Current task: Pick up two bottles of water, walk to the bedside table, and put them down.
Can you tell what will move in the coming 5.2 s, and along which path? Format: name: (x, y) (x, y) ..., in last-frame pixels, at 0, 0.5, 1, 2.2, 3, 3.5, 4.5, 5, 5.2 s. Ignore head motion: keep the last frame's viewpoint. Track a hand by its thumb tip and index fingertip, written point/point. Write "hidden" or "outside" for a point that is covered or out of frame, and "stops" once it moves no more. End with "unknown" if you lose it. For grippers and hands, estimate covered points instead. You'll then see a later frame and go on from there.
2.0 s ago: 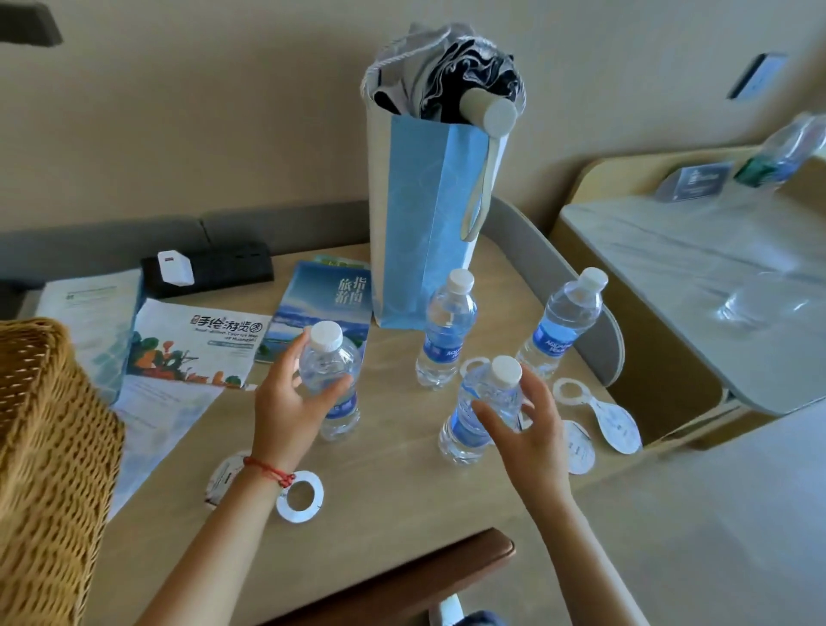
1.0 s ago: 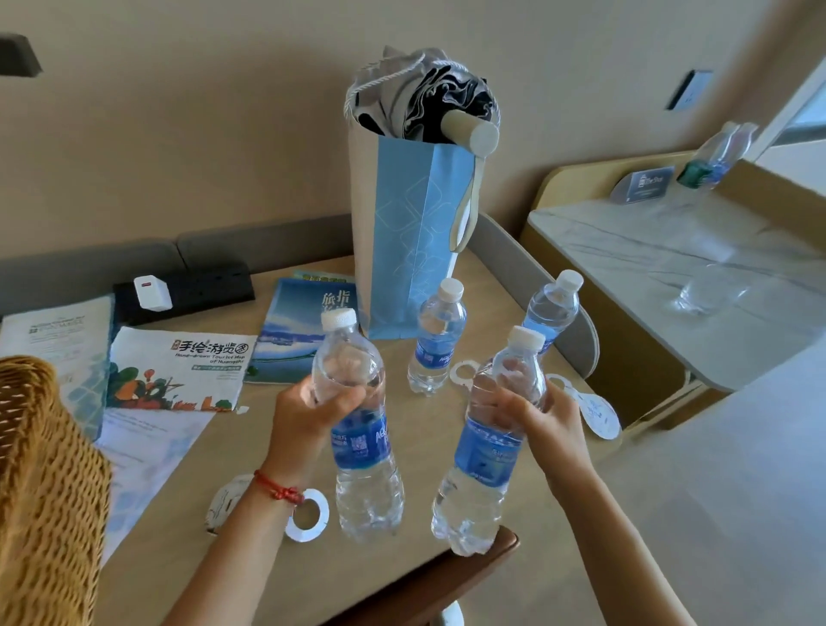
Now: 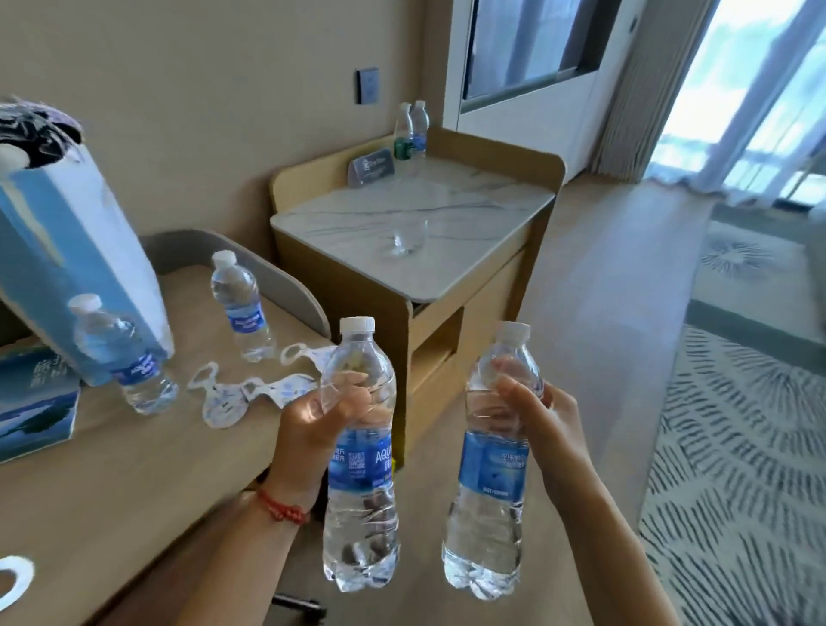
clear water bottle with blue label: (359, 456) (616, 429) (642, 293) (713, 179) (738, 148) (784, 137) outside outside outside
clear water bottle with blue label: (494, 462) (764, 486) (735, 328) (760, 193) (774, 155) (816, 147) outside outside outside
left hand: (366, 404)/(369, 383) (651, 389)/(609, 376) (662, 268)/(647, 277) (723, 166)/(713, 177) (749, 139)/(742, 148) (797, 128)/(792, 138) outside outside outside
right hand: (500, 386)/(484, 383) (783, 418)/(753, 412) (757, 282)/(740, 296) (770, 168)/(761, 183) (782, 138)/(778, 147) outside/(823, 141) outside outside outside

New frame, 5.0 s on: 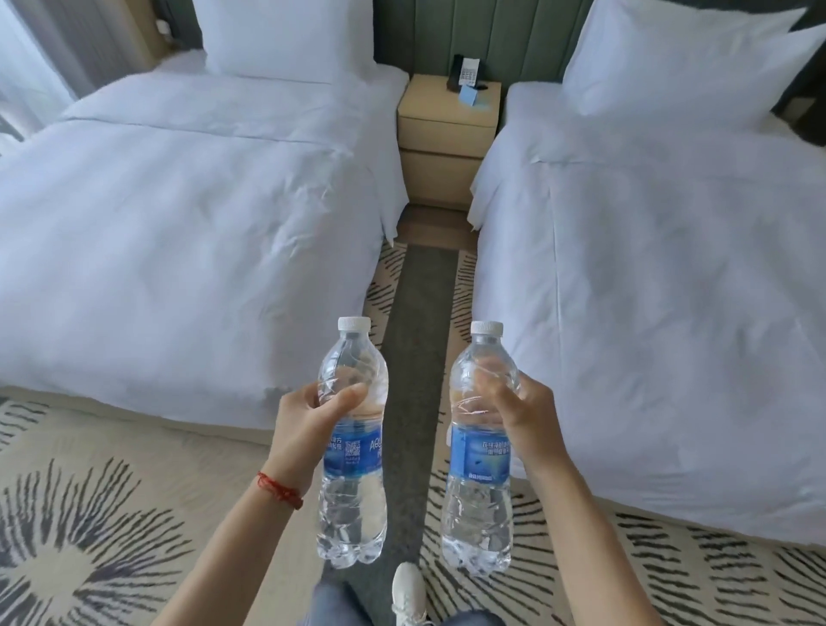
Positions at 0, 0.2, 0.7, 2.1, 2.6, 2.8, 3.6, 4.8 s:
clear water bottle with blue label: (352, 444) (378, 340) (388, 165) (434, 14) (438, 8) (440, 9) (429, 46) (427, 67)
clear water bottle with blue label: (480, 450) (481, 357) (454, 195) (464, 33) (464, 13) (465, 14) (453, 46) (451, 70)
left hand: (361, 392)/(365, 385) (386, 296)/(386, 305) (398, 137)/(398, 157) (441, 6)/(439, 13) (444, 3)/(440, 7) (445, 3)/(439, 10) (434, 46)/(428, 47) (431, 72)/(426, 63)
right hand: (480, 375)/(469, 383) (478, 293)/(474, 306) (456, 152)/(458, 163) (464, 15)/(463, 17) outside/(464, 4) (462, 1)/(465, 6) (447, 44)/(456, 41) (444, 69)/(455, 65)

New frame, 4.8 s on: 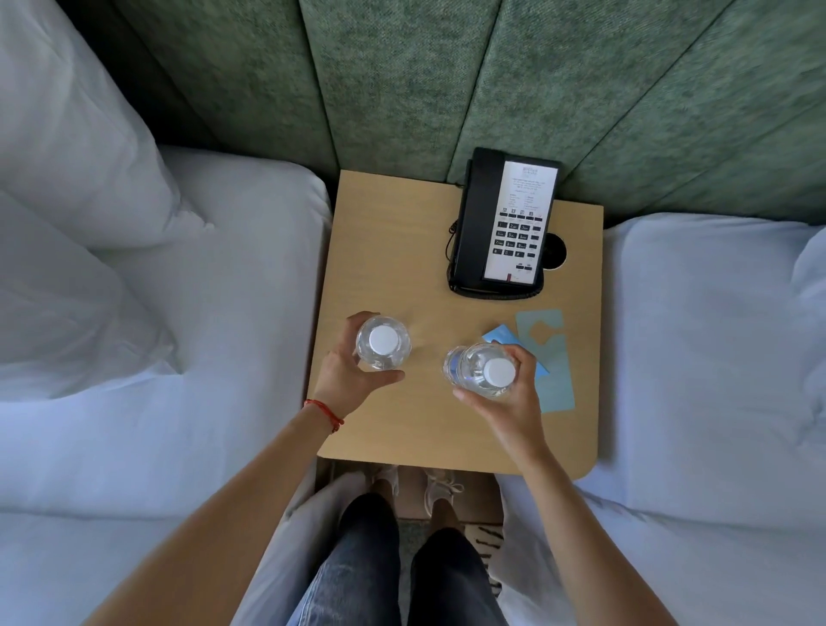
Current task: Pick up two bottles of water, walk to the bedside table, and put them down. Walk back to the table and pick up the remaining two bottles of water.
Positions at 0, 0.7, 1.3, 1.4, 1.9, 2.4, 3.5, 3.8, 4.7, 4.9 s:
left hand: (401, 376)/(378, 318) (384, 405)/(346, 365) outside outside outside outside unknown
right hand: (453, 391)/(495, 347) (488, 410)/(504, 359) (351, 590)/(325, 516) outside/(276, 592) outside outside unknown

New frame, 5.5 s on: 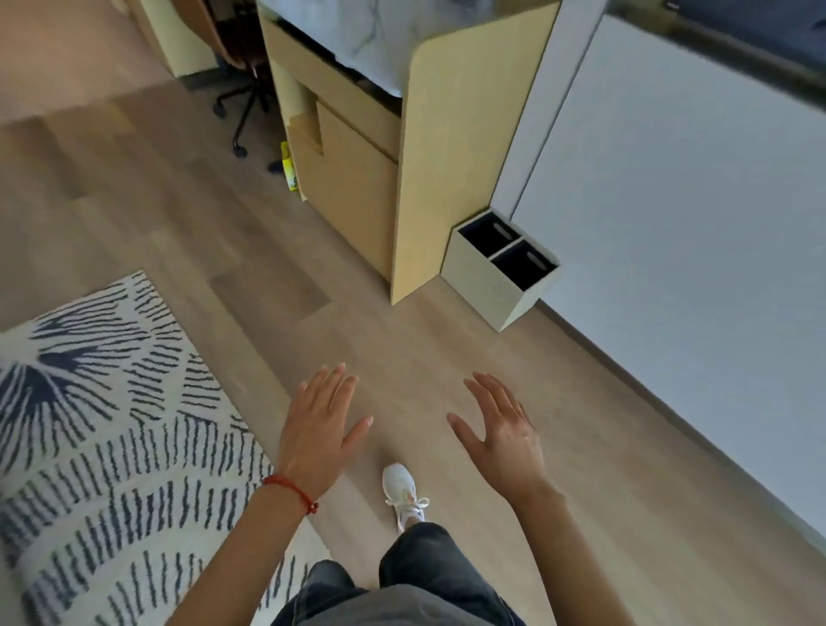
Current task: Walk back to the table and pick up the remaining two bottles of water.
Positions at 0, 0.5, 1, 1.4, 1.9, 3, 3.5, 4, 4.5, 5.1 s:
left hand: (370, 411)/(353, 370) (263, 283)/(237, 293) (152, 198)/(131, 202) (111, 138)/(90, 135) (83, 53)/(67, 53) outside outside outside outside outside
right hand: (451, 414)/(465, 380) (331, 281)/(328, 257) (207, 187)/(209, 173) (158, 127)/(164, 121) (114, 44)/(118, 41) outside outside outside outside outside

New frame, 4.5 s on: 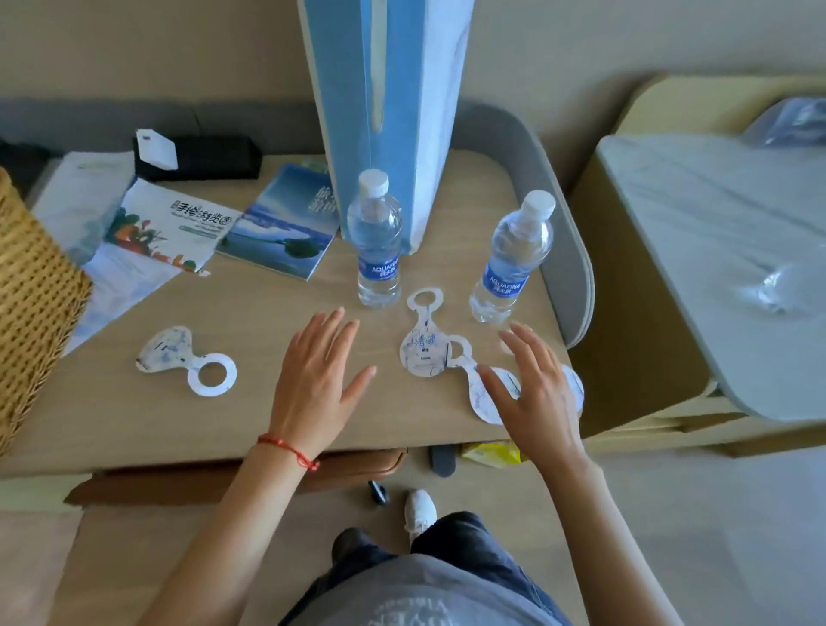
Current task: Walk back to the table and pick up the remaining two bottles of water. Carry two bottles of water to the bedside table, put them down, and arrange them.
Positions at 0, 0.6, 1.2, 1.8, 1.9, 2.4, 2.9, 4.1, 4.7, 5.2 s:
clear water bottle with blue label: (376, 243) (376, 243) (373, 250) (362, 265) (365, 274) (357, 333) (386, 444) outside outside outside
clear water bottle with blue label: (512, 261) (512, 261) (510, 264) (516, 276) (515, 287) (512, 395) (537, 605) outside outside outside
left hand: (372, 363)/(352, 329) (375, 236)/(341, 199) (395, 241)/(365, 203) (371, 226)/(361, 212) (368, 233)/(366, 214) (341, 282)/(356, 257) (390, 424)/(431, 382) outside outside outside
right hand: (480, 368)/(499, 333) (507, 252)/(544, 216) (496, 246)/(535, 216) (515, 244)/(534, 217) (522, 253)/(532, 233) (545, 340)/(536, 331) (616, 622)/(607, 551) unknown

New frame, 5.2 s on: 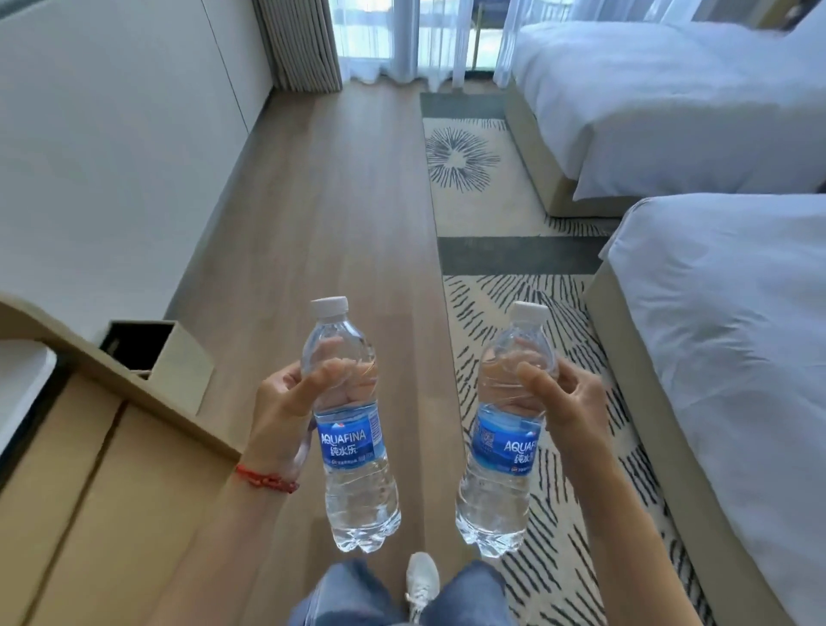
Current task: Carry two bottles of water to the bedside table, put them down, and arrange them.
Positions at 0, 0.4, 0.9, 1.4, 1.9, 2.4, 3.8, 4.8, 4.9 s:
clear water bottle with blue label: (348, 427) (370, 238) (378, 123) (433, 73) (475, 40) (520, 29) (744, 30) outside outside
clear water bottle with blue label: (507, 432) (461, 244) (441, 129) (481, 74) (511, 53) (544, 40) (763, 51) outside outside
left hand: (349, 372)/(353, 356) (371, 194)/(371, 201) (382, 91)/(383, 107) (439, 46)/(435, 59) (486, 22)/(487, 31) (536, 15)/(539, 25) (766, 22)/(760, 28) outside outside
right hand: (512, 375)/(505, 364) (464, 203)/(463, 211) (446, 97)/(447, 115) (485, 49)/(485, 62) (521, 33)/(523, 45) (563, 26)/(562, 37) (790, 44)/(786, 45) outside outside

